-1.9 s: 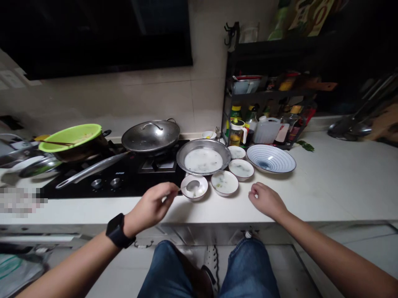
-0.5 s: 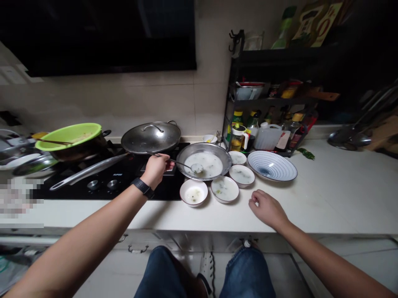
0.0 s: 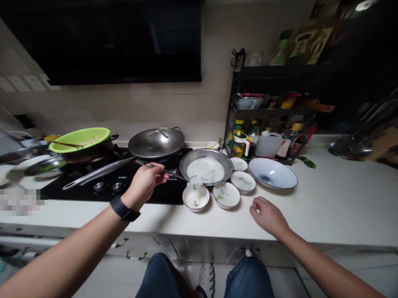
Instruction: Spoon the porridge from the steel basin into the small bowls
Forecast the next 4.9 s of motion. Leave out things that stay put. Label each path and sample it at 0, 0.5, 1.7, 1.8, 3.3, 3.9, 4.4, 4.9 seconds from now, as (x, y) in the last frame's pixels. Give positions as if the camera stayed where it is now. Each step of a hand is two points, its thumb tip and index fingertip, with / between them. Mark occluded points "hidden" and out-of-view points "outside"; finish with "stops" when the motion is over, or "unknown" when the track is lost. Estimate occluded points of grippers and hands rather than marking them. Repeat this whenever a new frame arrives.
steel ladle: (176, 175) (182, 198) (200, 168) (200, 167) (186, 200) (194, 170) (191, 169) (174, 177)
left hand: (165, 167)/(162, 166) (171, 208)/(178, 205) (194, 160)/(191, 159) (192, 159)/(190, 159) (173, 213)/(182, 211) (193, 165)/(191, 167) (184, 162)/(182, 161) (167, 168)/(164, 168)

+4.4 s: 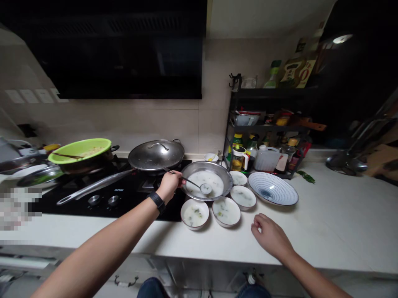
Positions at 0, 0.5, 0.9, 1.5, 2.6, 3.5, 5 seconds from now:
steel ladle: (191, 183) (173, 192) (176, 210) (192, 182) (172, 192) (191, 173) (169, 195)
left hand: (183, 175)/(182, 174) (166, 183)/(163, 182) (170, 210)/(171, 209) (189, 176)/(189, 179) (166, 184)/(164, 183) (189, 170)/(190, 170) (162, 186)/(161, 185)

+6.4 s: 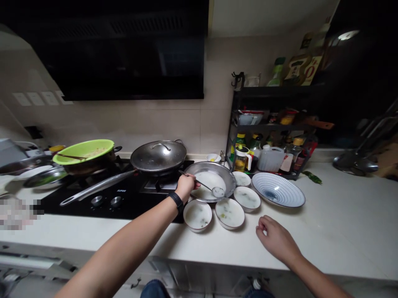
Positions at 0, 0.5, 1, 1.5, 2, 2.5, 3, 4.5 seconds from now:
steel ladle: (203, 185) (191, 178) (173, 198) (184, 216) (186, 172) (192, 174) (200, 175) (177, 213)
left hand: (197, 178)/(195, 176) (182, 172)/(181, 169) (166, 188)/(163, 188) (173, 236)/(187, 233) (184, 168)/(186, 170) (189, 166)/(191, 168) (193, 166)/(193, 166) (172, 217)/(177, 217)

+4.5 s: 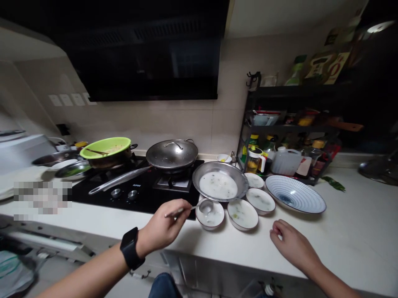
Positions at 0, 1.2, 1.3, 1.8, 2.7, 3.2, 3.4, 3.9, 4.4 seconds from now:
steel ladle: (193, 208) (210, 179) (209, 177) (195, 180) (203, 183) (216, 177) (216, 182) (210, 177) (184, 193)
left hand: (188, 212)/(192, 212) (202, 170)/(201, 168) (201, 169)/(198, 167) (186, 169)/(183, 168) (199, 191)/(199, 187) (214, 172)/(215, 172) (211, 175)/(211, 172) (200, 168)/(200, 166) (177, 184)/(175, 184)

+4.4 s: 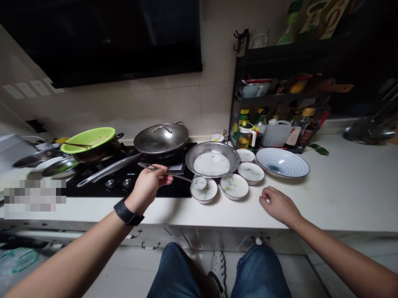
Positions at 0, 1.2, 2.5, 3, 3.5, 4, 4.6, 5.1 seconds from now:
steel ladle: (176, 175) (207, 157) (248, 147) (280, 160) (219, 144) (211, 158) (220, 145) (256, 149)
left hand: (168, 167)/(166, 167) (203, 152)/(202, 151) (240, 139)/(242, 137) (277, 163)/(279, 166) (216, 138)/(217, 142) (206, 153)/(206, 151) (211, 139)/(211, 137) (251, 139)/(252, 140)

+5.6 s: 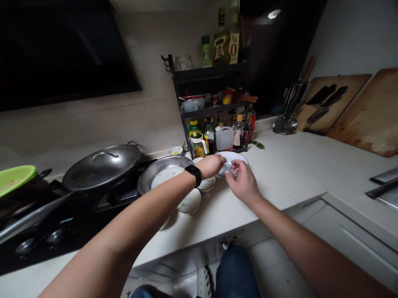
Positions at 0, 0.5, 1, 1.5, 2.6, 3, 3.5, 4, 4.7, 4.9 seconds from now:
steel ladle: (208, 156) (214, 154) (221, 151) (181, 170) (228, 151) (234, 160) (188, 167) (185, 177) (223, 152) (235, 153)
right hand: (226, 173)/(226, 167) (228, 160)/(226, 160) (222, 155)/(218, 152) (185, 170)/(183, 169) (235, 144)/(233, 145) (242, 157)/(240, 157) (196, 166)/(193, 165) (195, 166)/(193, 167) (235, 146)/(230, 146) (249, 148)/(245, 147)

